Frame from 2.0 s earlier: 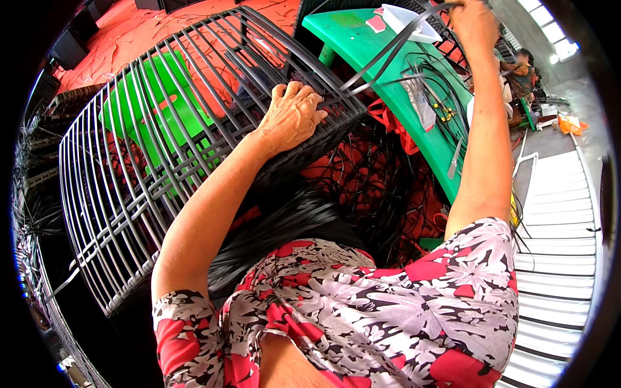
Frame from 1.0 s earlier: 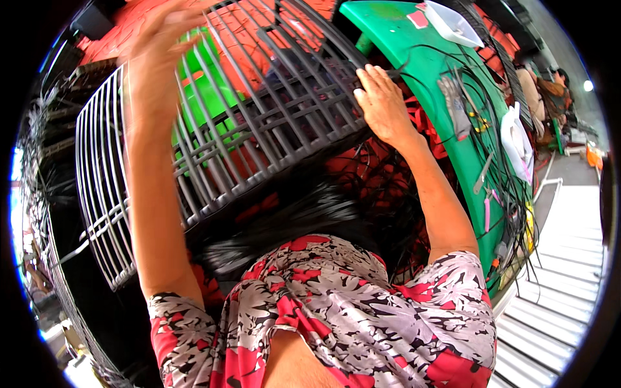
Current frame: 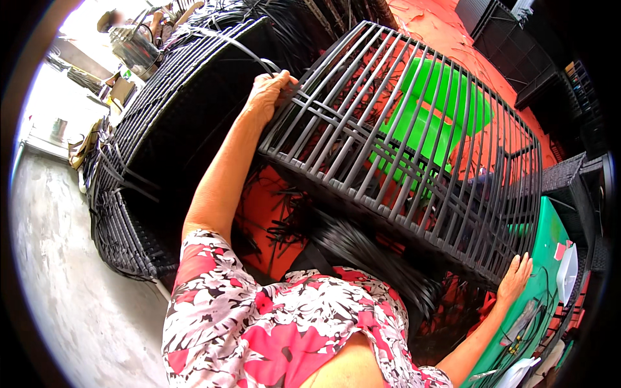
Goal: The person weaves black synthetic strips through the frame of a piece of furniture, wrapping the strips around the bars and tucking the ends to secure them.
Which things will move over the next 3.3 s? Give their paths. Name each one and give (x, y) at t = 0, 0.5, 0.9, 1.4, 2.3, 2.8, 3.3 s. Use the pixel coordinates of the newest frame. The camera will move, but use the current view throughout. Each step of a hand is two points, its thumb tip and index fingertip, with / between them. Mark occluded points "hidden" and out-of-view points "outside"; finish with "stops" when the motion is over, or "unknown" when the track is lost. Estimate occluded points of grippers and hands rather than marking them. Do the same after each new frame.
black slatted furniture frame: (422, 150) (416, 152) (418, 160) (441, 160) (413, 147) (418, 153) (431, 169)
black synthetic strip: (403, 160) (392, 159) (394, 173) (403, 170) (394, 161) (399, 166) (403, 174)
black synthetic strip: (407, 150) (396, 150) (404, 168) (412, 166) (397, 154) (402, 159) (407, 168)
left hand: (288, 68)/(294, 79) (217, 96)/(238, 115) (224, 75)/(232, 72) (242, 84)/(251, 93) (246, 90)/(259, 100) (237, 111)/(277, 124) (258, 85)/(268, 89)
right hand: (517, 260)/(528, 255) (513, 258)/(526, 252) (507, 250)/(521, 246) (503, 248)/(517, 246) (514, 258)/(526, 250) stops

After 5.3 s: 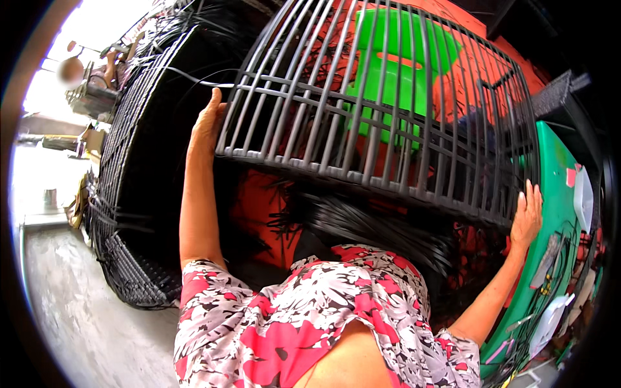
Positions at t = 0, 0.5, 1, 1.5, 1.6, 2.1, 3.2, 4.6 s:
black slatted furniture frame: (383, 102) (391, 115) (377, 102) (379, 106) (374, 104) (386, 110) (408, 117) (389, 107)
black synthetic strip: (374, 118) (374, 118) (377, 126) (375, 128) (369, 127) (377, 130) (389, 141) (378, 128)
black synthetic strip: (376, 108) (376, 108) (382, 114) (379, 113) (373, 113) (381, 115) (403, 129) (381, 119)
left hand: (211, 91)/(224, 106) (212, 77)/(217, 82) (174, 96)/(172, 105) (173, 108)/(182, 112) (169, 117)/(175, 126) (340, 128)/(339, 99) (404, 150)/(423, 132) (510, 163)/(507, 160)
right hand: (520, 191)/(528, 177) (512, 185)/(522, 172) (513, 186)/(523, 174) (521, 187)/(531, 175) (521, 181)/(529, 172) (484, 148)/(482, 141) (541, 196)/(539, 195) (561, 196)/(547, 209)

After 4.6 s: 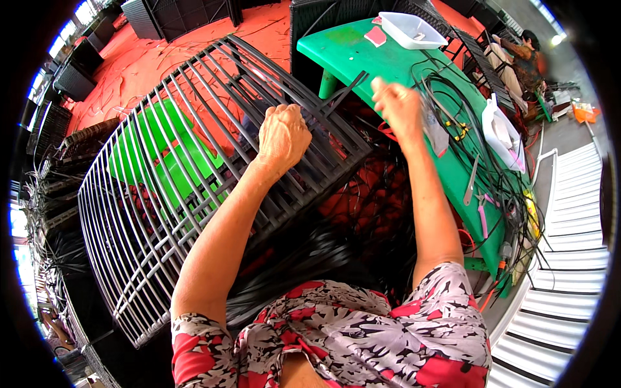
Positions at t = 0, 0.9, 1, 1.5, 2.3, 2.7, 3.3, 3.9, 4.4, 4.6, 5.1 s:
black slatted furniture frame: (209, 175) (203, 172) (206, 171) (205, 177) (205, 200) (216, 193) (216, 193) (216, 193) (204, 189) (209, 187) (210, 181)
black synthetic strip: (221, 194) (214, 191) (217, 191) (207, 210) (226, 188) (229, 203) (232, 202) (223, 200) (229, 210) (233, 208) (236, 203)
black synthetic strip: (215, 186) (207, 186) (211, 185) (187, 215) (211, 193) (227, 183) (228, 183) (215, 191) (214, 196) (218, 195) (203, 205)
left hand: (298, 121)/(295, 122) (290, 130)/(289, 129) (293, 128)/(292, 128) (307, 140)/(299, 129) (119, 303)/(122, 295) (104, 334)/(104, 329) (106, 334)/(110, 333) (97, 310)/(84, 318) (313, 188)/(299, 151) (317, 181)/(304, 147) (311, 177)/(313, 151)
right hand: (370, 80)/(376, 102) (376, 59)/(369, 60) (384, 59)/(378, 58) (404, 63)/(396, 62) (408, 67)/(399, 69) (367, 92)/(366, 97) (373, 95)/(376, 96) (344, 91)/(344, 100) (350, 109)/(351, 118) (358, 114)/(359, 123) (361, 119)/(362, 130)

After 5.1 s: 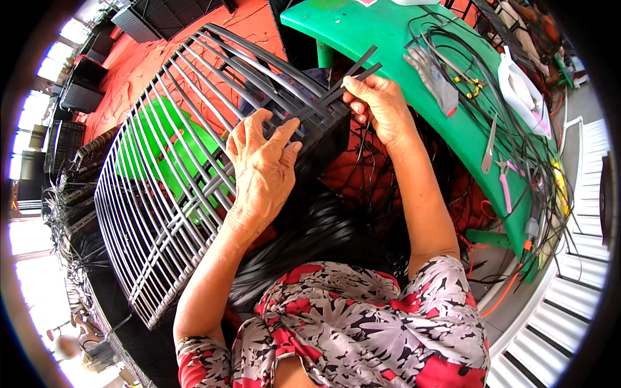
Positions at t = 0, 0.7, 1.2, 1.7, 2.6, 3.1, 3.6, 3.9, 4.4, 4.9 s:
black slatted furniture frame: (204, 165) (209, 163) (208, 163) (205, 163) (200, 167) (206, 168) (203, 172) (205, 174) (210, 180) (214, 178)
black synthetic strip: (218, 182) (233, 171) (233, 169) (233, 172) (209, 200) (213, 194) (203, 207) (200, 206) (203, 205) (208, 213)
left hand: (295, 147)/(292, 120) (309, 140)/(310, 115) (306, 140)/(302, 110) (310, 142)/(313, 121) (255, 183)/(243, 165) (284, 178)/(267, 157) (252, 200)/(232, 172) (247, 209)/(227, 179) (260, 199)/(250, 169) (246, 214)/(228, 190)
right hand: (346, 79)/(350, 91) (354, 77)/(355, 98) (359, 75)/(352, 95) (358, 88)/(355, 103) (364, 105)/(363, 100) (317, 142)/(313, 121) (317, 146)/(311, 120) (292, 173)/(276, 152) (291, 176)/(277, 160) (287, 176)/(275, 157)

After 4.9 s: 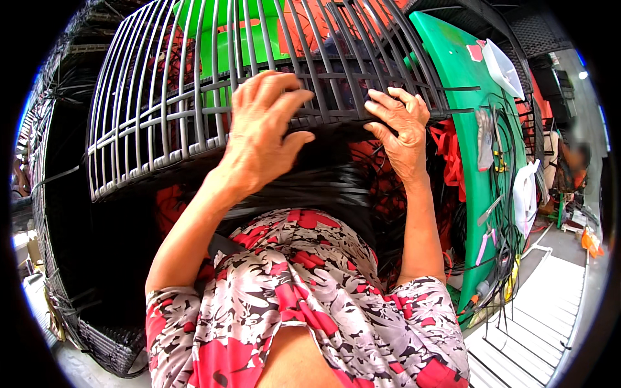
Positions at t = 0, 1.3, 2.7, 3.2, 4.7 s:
black slatted furniture frame: (262, 78) (230, 90) (197, 87) (188, 92) (148, 102)
black synthetic strip: (254, 107) (244, 124) (195, 129) (203, 136) (171, 150)
left hand: (302, 135)/(308, 99) (246, 151)/(251, 135) (191, 165)/(183, 144) (173, 175)/(159, 150) (124, 188)/(103, 160)
right hand: (361, 127)/(364, 103) (283, 140)/(282, 122) (216, 158)/(194, 139) (197, 167)/(177, 148) (134, 187)/(104, 167)

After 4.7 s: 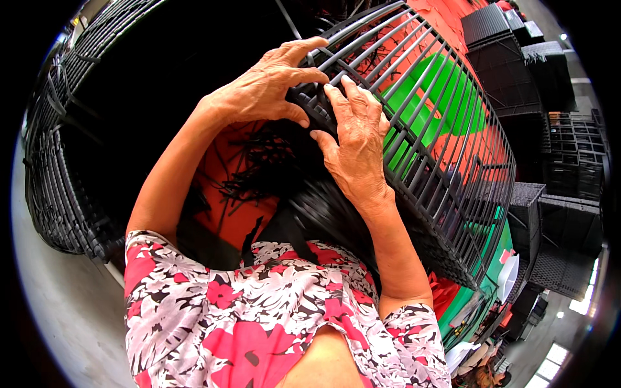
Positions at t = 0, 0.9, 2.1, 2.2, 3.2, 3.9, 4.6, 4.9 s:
black slatted furniture frame: (422, 136) (423, 128) (418, 124) (417, 124) (418, 128) (418, 126) (408, 128) (403, 126)
black synthetic strip: (393, 170) (396, 162) (399, 165) (398, 165) (401, 168) (406, 166) (408, 169) (418, 169)
left hand: (301, 116)/(326, 80) (314, 37)/(309, 51) (283, 62)/(284, 63) (281, 63)/(284, 63) (290, 61)/(290, 68) (291, 45)/(296, 60) (292, 48)/(298, 62) (290, 61)/(298, 71)
right hand: (318, 132)/(331, 92) (332, 97)/(329, 83) (310, 105)/(324, 79) (310, 105)/(323, 78) (317, 113)/(325, 76) (315, 109)/(331, 68) (316, 103)/(315, 73) (317, 87)/(316, 66)

